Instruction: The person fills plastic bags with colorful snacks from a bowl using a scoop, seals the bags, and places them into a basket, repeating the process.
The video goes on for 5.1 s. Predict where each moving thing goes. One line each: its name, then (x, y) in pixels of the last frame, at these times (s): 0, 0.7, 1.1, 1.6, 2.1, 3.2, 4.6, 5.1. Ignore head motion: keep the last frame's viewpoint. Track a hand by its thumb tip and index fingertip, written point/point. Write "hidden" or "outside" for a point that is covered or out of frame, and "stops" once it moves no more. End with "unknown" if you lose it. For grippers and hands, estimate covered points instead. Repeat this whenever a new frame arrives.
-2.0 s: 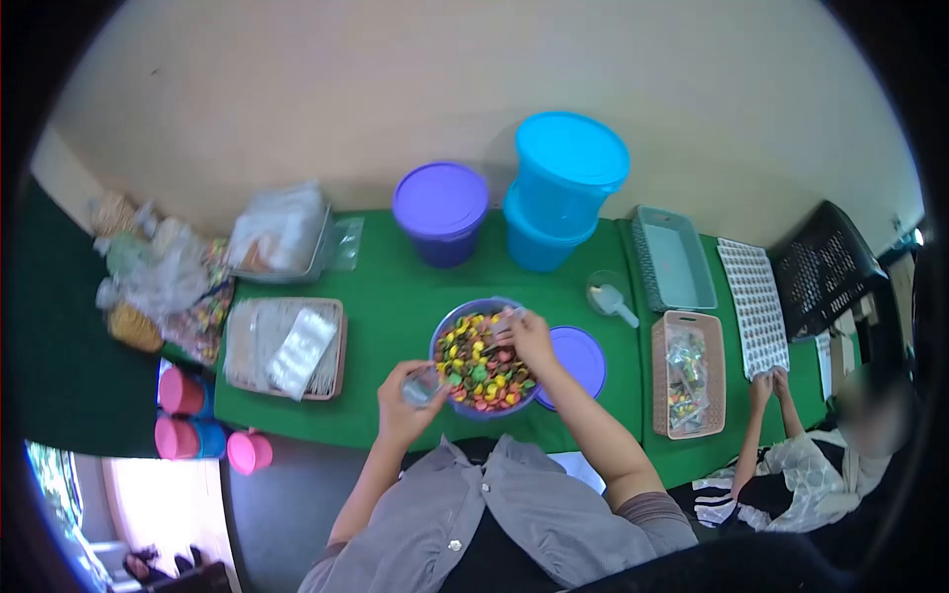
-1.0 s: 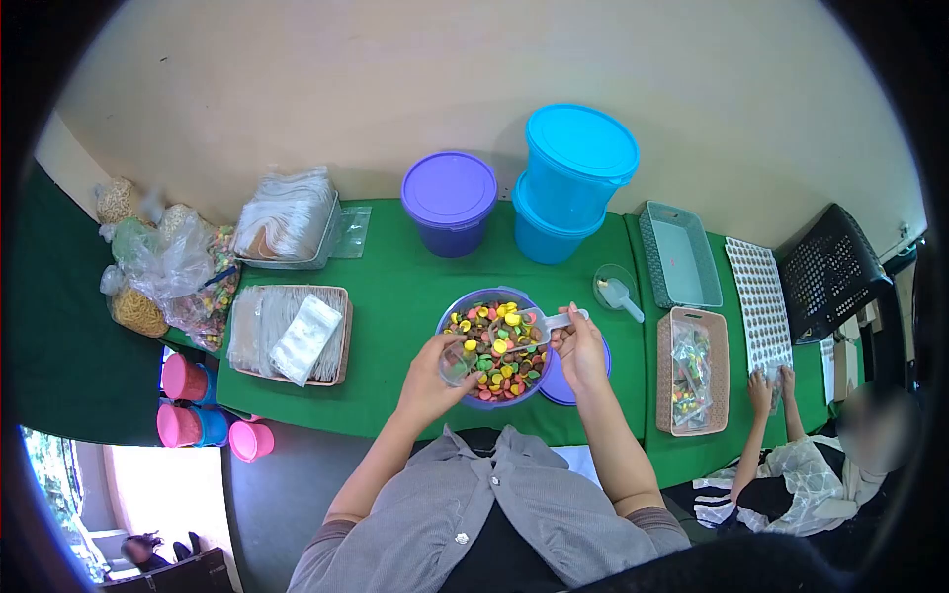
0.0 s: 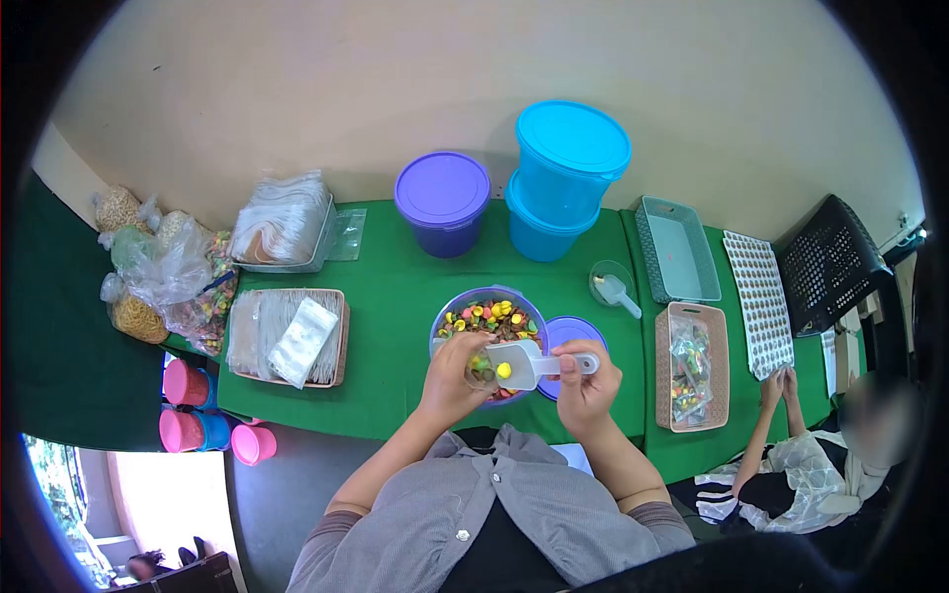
clear plastic scoop: (531, 365) (536, 356) (518, 358) (537, 339) (523, 355) (525, 346) (529, 334) (504, 319)
small clear zip bag: (477, 369) (427, 354) (431, 357) (457, 361) (473, 373) (451, 367) (440, 366) (430, 391)
left hand: (495, 381)/(490, 341) (452, 347)/(432, 328) (456, 353)/(439, 337) (470, 371)/(456, 337) (488, 385)/(485, 347) (474, 368)/(462, 344) (464, 364)/(450, 342) (405, 369)/(402, 333)
right hand: (557, 357)/(557, 351) (550, 340)/(547, 346) (545, 342)/(537, 348) (585, 327)/(564, 334) (564, 327)/(549, 338) (549, 332)/(544, 338) (570, 322)/(569, 312) (550, 331)/(554, 326)

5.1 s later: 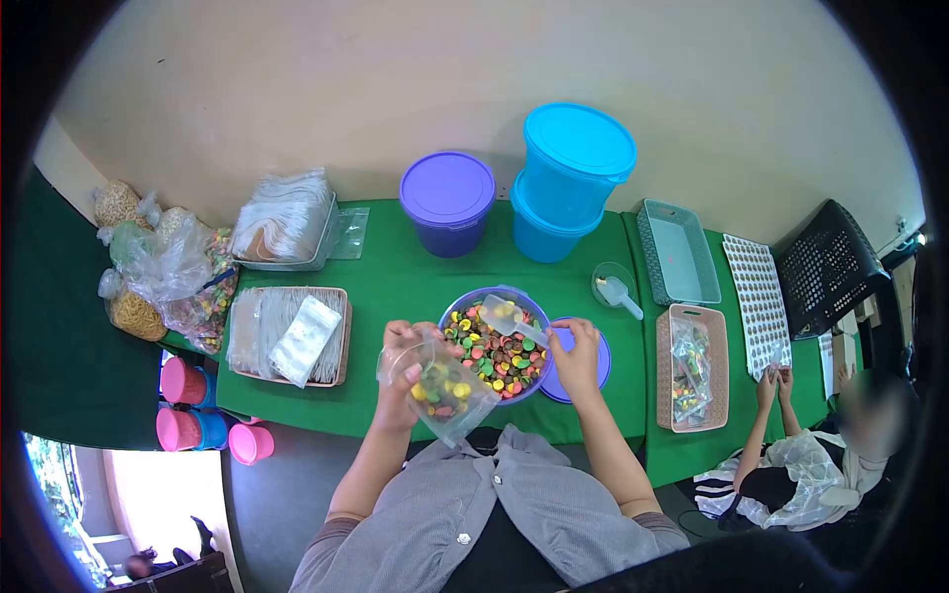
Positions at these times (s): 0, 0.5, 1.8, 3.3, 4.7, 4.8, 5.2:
small clear zip bag: (442, 390) (499, 379) (516, 363) hidden hidden hidden hidden
small clear zip bag: hidden hidden hidden (311, 341) (452, 389) (466, 394) (496, 387)
left hand: (418, 368)/(413, 332) (477, 364)/(507, 335) (514, 359)/(517, 344) (329, 344)/(310, 325) (448, 397)/(437, 378) (460, 406)/(462, 388) (513, 415)/(508, 350)
right hand: (556, 331)/(560, 326) (513, 355)/(514, 354) (522, 353)/(536, 318) (644, 363)/(661, 350) (481, 398)/(480, 376) (474, 399)/(473, 377) (515, 380)/(523, 358)

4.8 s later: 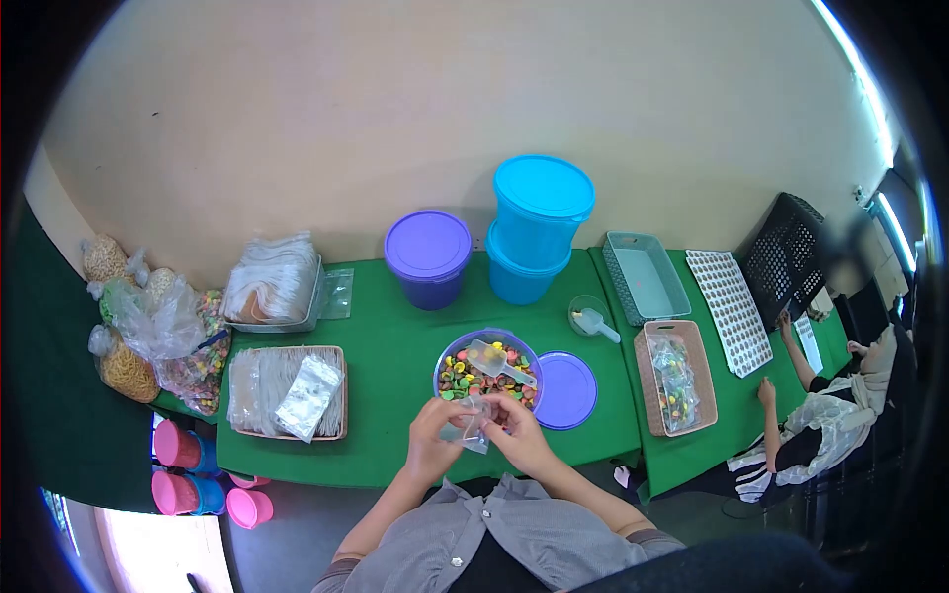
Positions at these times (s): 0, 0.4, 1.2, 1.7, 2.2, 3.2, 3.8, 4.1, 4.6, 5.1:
clear plastic scoop: (494, 362) (494, 362) (494, 362) (494, 362) (494, 362) (494, 362) (494, 362) (494, 360) (521, 378) (509, 405)
small clear zip bag: (472, 424) (498, 414) (500, 412) (497, 424) (462, 430) (409, 411) (405, 413) (392, 410) (397, 409) (411, 402)
left hand: (470, 431)/(471, 411) (520, 432)/(507, 371) (527, 414)/(514, 374) (523, 421)/(515, 403) (489, 431)/(478, 411) (405, 384)/(406, 358) (418, 392)/(390, 356) (390, 378)/(362, 350) (401, 388)/(386, 356) (429, 392)/(419, 358)
right hand: (483, 421)/(478, 402) (517, 398)/(521, 378) (534, 417)/(524, 385) (539, 406)/(540, 387) (497, 422)/(492, 399) (473, 391)/(480, 368) (430, 429)/(427, 384) (502, 379)/(513, 353) (535, 381)/(533, 360) (511, 399)/(514, 393)

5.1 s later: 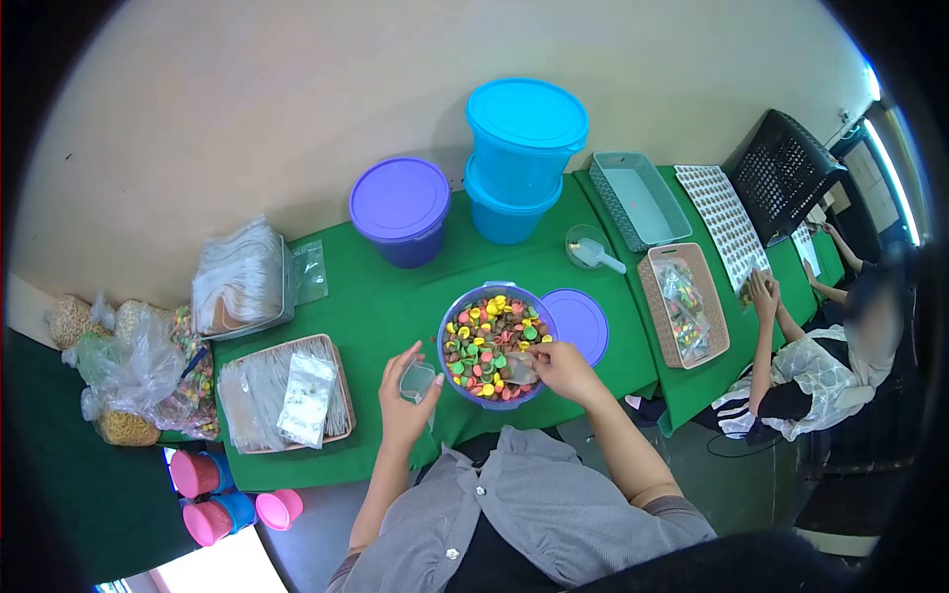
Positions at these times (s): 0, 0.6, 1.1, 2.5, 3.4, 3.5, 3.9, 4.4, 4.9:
clear plastic scoop: (523, 366) (543, 326) (521, 305) (517, 325) (518, 326) (521, 322) (528, 329) (521, 345) (515, 346)
small clear zip bag: (418, 385) (433, 379) (436, 386) (430, 386) (425, 387) (427, 386) (440, 379) (445, 370) (460, 361)
left hand: (439, 382)/(419, 346) (452, 378)/(436, 348) (457, 384)/(440, 356) (450, 385)/(423, 352) (448, 386)/(412, 354) (449, 385)/(415, 354) (465, 377)/(446, 351) (481, 375)/(464, 339) (501, 374)/(484, 334)
right hand: (528, 365)/(528, 355) (554, 329)/(552, 321) (531, 304)/(527, 298) (531, 317)/(526, 315) (536, 318)/(530, 321) (542, 315)/(535, 319) (560, 322)/(551, 321) (552, 327)/(546, 327) (528, 344)/(532, 329)

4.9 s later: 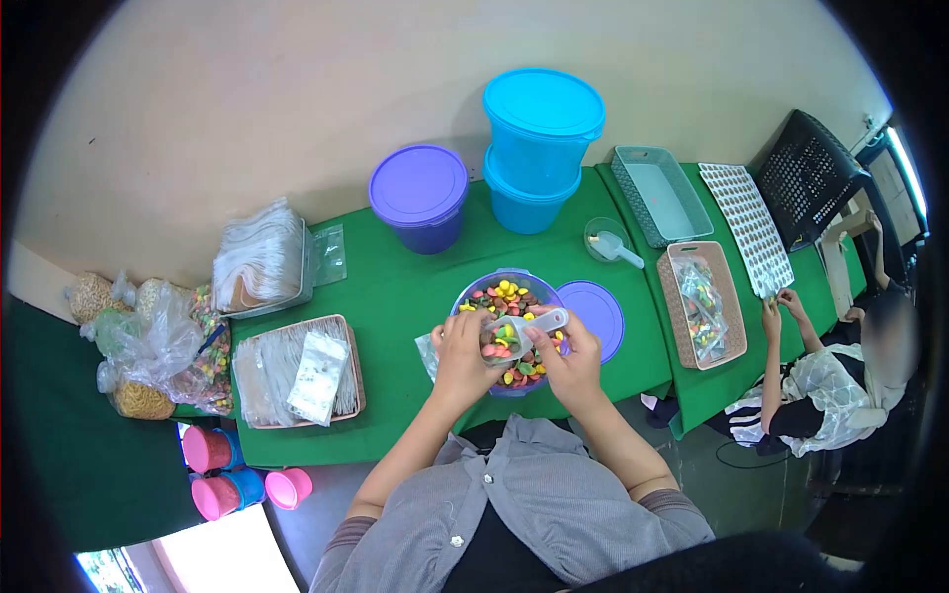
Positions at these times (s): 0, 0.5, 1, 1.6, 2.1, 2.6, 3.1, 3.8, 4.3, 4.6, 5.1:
clear plastic scoop: (519, 332) (555, 303) (551, 327) (550, 330) (532, 339) (570, 324) (598, 381) (552, 328) stops
small clear zip bag: (466, 345) (431, 365) (430, 397) (451, 400) (440, 406) (494, 392) (524, 383) (542, 406) (567, 398) (580, 398) (592, 397)
left hand: (507, 361)/(491, 319) (462, 349)/(410, 321) (447, 381)/(398, 363) (470, 389)/(432, 368) (459, 393)/(423, 374) (519, 394)/(489, 350) (547, 384)/(498, 345) (517, 393)/(525, 340) (547, 378)/(550, 373) (551, 373)/(551, 364) (554, 370)/(556, 360)
right hand: (531, 330)/(536, 316) (573, 295)/(574, 289) (562, 314)/(559, 309) (566, 316)/(562, 313) (556, 323)/(551, 325) (610, 304)/(604, 314) (607, 385)/(617, 371) (596, 329)/(611, 295) (572, 381)/(567, 369) (586, 361)/(581, 358) (596, 356)/(577, 355)

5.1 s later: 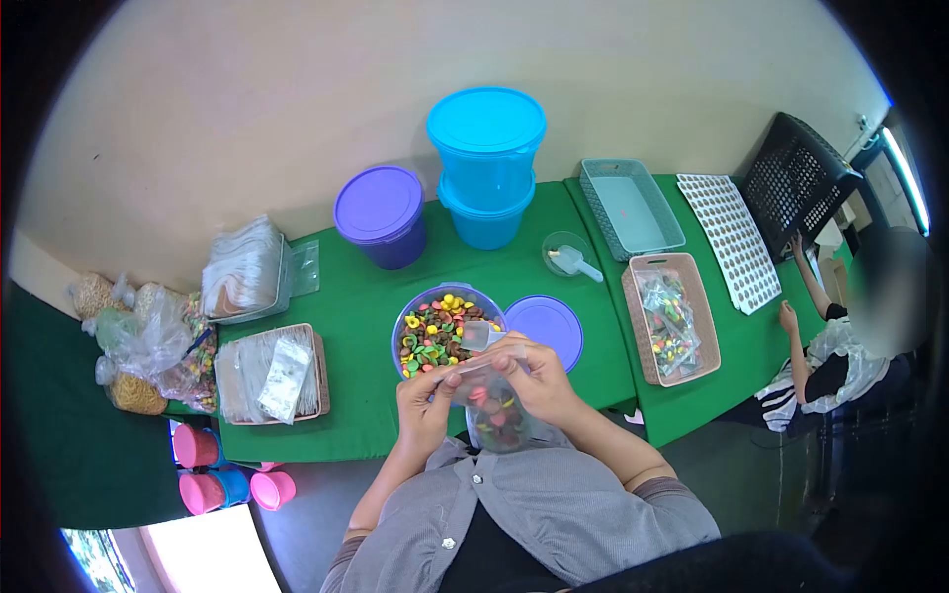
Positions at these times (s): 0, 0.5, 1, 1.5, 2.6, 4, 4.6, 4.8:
clear plastic scoop: (483, 337) (483, 337) (483, 337) (483, 337) (483, 337) (482, 335) (446, 310) (414, 318)
small clear zip bag: hidden (284, 375) (283, 374) (363, 353) (401, 394) (335, 414) (343, 408) (347, 405)
left hand: (456, 375)/(463, 366) (301, 365)/(307, 355) (295, 397)/(274, 389) (379, 389)/(393, 374) (469, 406)/(461, 365) (340, 394)/(315, 393) (358, 391)/(335, 384) (361, 388)/(337, 380)
right hand: (493, 362)/(478, 361) (702, 318)/(712, 306) (613, 303)/(619, 286) (434, 357)/(423, 343) (461, 407)/(457, 399) (499, 339)/(504, 303) (454, 312)/(448, 301) (418, 327)/(410, 323)

